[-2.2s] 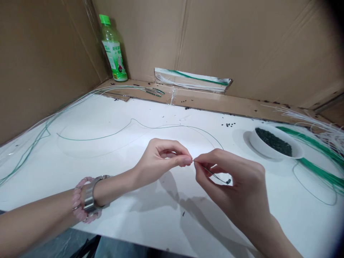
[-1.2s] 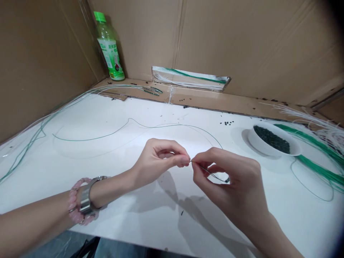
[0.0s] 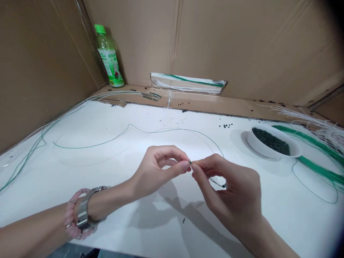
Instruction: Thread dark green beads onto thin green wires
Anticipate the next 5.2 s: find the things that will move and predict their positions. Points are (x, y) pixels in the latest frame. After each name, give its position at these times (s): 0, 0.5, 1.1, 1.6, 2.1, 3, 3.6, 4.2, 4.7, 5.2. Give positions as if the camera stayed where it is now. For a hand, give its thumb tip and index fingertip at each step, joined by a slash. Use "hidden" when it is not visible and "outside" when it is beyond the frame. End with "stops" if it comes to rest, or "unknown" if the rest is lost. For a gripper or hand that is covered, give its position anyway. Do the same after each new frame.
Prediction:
thin green wire: (162, 130) (160, 131) (160, 131) (160, 130) (159, 130) (159, 130) (160, 126) (166, 129) (185, 131) (149, 131)
left hand: (190, 164)/(190, 168) (188, 160)/(188, 165) (189, 163)/(189, 167) (188, 162)/(190, 167) (187, 161)/(190, 164) (186, 160)/(191, 165) (172, 140)/(171, 148) (221, 119)/(218, 117) (225, 125)/(223, 123) (195, 133)/(192, 136)
right hand: (195, 168)/(196, 177) (201, 166)/(197, 173) (199, 167)/(196, 174) (199, 167)/(193, 172) (200, 164)/(196, 168) (194, 165)/(192, 168) (195, 159)/(193, 149) (234, 138)/(228, 150) (238, 137)/(235, 149) (211, 137)/(212, 142)

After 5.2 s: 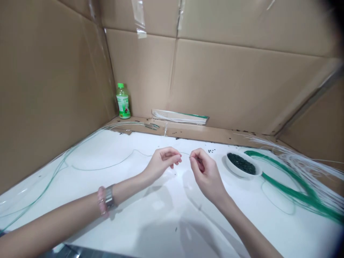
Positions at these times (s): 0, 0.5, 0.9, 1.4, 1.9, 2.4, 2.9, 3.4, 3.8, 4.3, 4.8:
left hand: (182, 157)/(181, 159) (172, 176)/(171, 179) (173, 180)/(172, 186) (173, 182)/(173, 186) (171, 176)/(173, 184) (173, 176)/(172, 183) (172, 178)/(171, 185) stops
right hand: (191, 160)/(191, 163) (176, 178)/(175, 184) (178, 180)/(176, 187) (176, 184)/(174, 188) (176, 180)/(175, 185) (177, 182)/(175, 186) (176, 183)/(174, 187) (176, 182)/(176, 187) (175, 181)/(175, 187) (176, 184)/(175, 188) (174, 183)/(172, 186)

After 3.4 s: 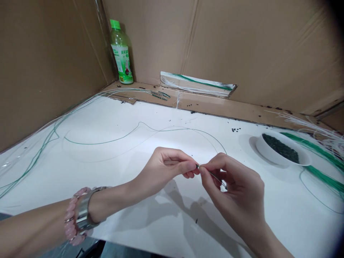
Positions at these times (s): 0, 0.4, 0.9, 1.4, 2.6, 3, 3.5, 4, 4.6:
thin green wire: (173, 130) (173, 130) (172, 130) (173, 130) (179, 130) (210, 130) (233, 139) (212, 137) (178, 126)
left hand: (198, 164)/(200, 170) (199, 166)/(200, 170) (199, 167)/(199, 172) (194, 165)/(197, 170) (196, 152)/(192, 159) (247, 116)/(233, 128) (237, 129)/(236, 127) (234, 128)/(228, 129) (205, 166)/(202, 165)
right hand: (202, 170)/(205, 179) (202, 169)/(203, 177) (202, 173)/(202, 179) (199, 171)/(198, 175) (209, 163)/(204, 158) (256, 141)/(250, 148) (271, 149)/(262, 157) (275, 146)/(264, 154) (216, 163)/(212, 172)

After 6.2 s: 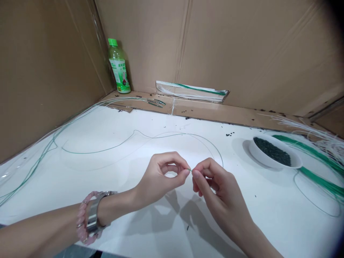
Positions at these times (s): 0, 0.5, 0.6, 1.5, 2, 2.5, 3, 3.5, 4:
left hand: (189, 172)/(189, 174) (189, 171)/(189, 174) (189, 172)/(189, 174) (195, 176)/(194, 173) (195, 177)/(193, 173) (195, 177)/(192, 174) (195, 177)/(192, 174) (195, 177)/(191, 174) (192, 176)/(191, 175)
right hand: (194, 171)/(195, 182) (194, 170)/(196, 182) (194, 170)/(196, 181) (201, 176)/(204, 184) (200, 177)/(201, 184) (199, 176)/(201, 184) (200, 176)/(201, 184) stops

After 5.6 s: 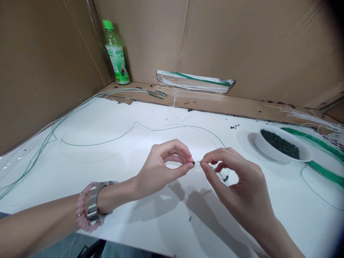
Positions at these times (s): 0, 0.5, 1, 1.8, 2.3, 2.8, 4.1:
thin green wire: (167, 128) (167, 129) (167, 128) (168, 128) (170, 128) (195, 125) (189, 129)
dark green bead: (193, 163) (193, 164) (193, 167) (192, 162) (202, 160) hidden hidden
left hand: (195, 165)/(189, 160) (194, 167)/(191, 162) (191, 168)/(194, 168) (192, 160)/(188, 160) (178, 144)/(175, 144) (224, 107)/(218, 114) (240, 125)/(238, 122)
right hand: (204, 166)/(203, 172) (205, 169)/(202, 175) (203, 171)/(200, 177) (196, 165)/(194, 168) (202, 162)/(200, 159) (229, 145)/(226, 151) (243, 145)/(235, 149)

